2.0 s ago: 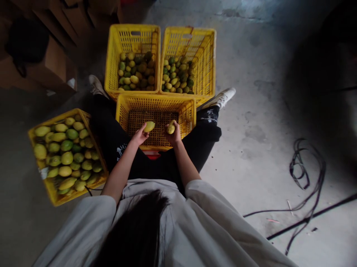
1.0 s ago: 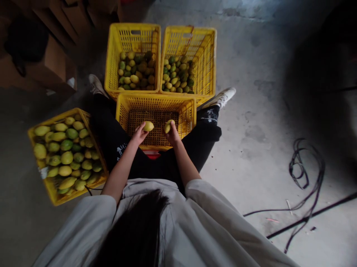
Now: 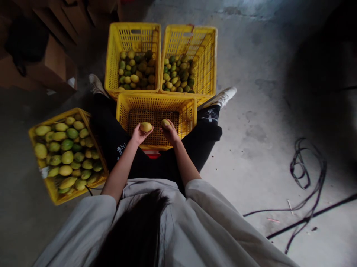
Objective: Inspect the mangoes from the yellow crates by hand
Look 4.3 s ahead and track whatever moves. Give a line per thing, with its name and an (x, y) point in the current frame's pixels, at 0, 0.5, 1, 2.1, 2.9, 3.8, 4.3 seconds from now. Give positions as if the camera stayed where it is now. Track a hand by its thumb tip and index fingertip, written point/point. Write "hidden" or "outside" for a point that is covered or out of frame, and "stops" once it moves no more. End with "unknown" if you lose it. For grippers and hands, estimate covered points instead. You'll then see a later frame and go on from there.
right hand: (164, 121)/(166, 119) (160, 123)/(164, 127) (162, 124)/(167, 125) unknown

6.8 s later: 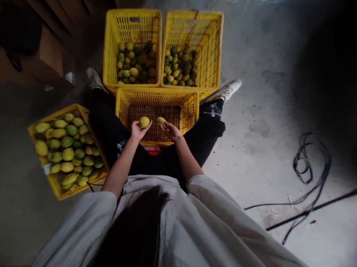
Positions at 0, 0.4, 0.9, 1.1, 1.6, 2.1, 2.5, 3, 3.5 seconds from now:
small yellow-green mango: (161, 121) (166, 122) (164, 125) (162, 123) (164, 123) (164, 120) (166, 122) (163, 120) (167, 127)
left hand: (140, 120)/(141, 117) (142, 116)/(142, 118) (140, 118)/(142, 115) (143, 118)/(142, 117) (138, 119)/(140, 117) (140, 116)/(141, 115) (142, 119)/(143, 115) (140, 117)/(144, 120) (146, 119)/(149, 120)

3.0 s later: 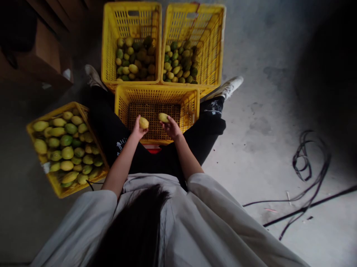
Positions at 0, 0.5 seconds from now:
small yellow-green mango: (163, 118) (167, 125)

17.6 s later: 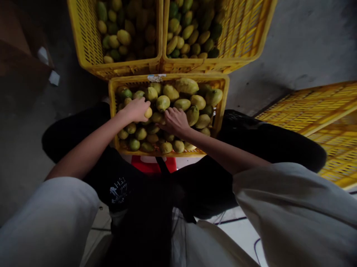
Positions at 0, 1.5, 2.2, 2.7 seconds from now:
golden yellow mango: (147, 112) (160, 84) (155, 83) (152, 89)
large green-yellow mango: (171, 116) (196, 97) (201, 82) (195, 89)
left hand: (148, 121)/(149, 107) (154, 64)/(164, 72) (160, 66)/(164, 73) (150, 70)/(154, 73)
right hand: (157, 122)/(165, 116) (197, 74)/(177, 86) (222, 47)/(192, 75) (208, 52)/(189, 77)

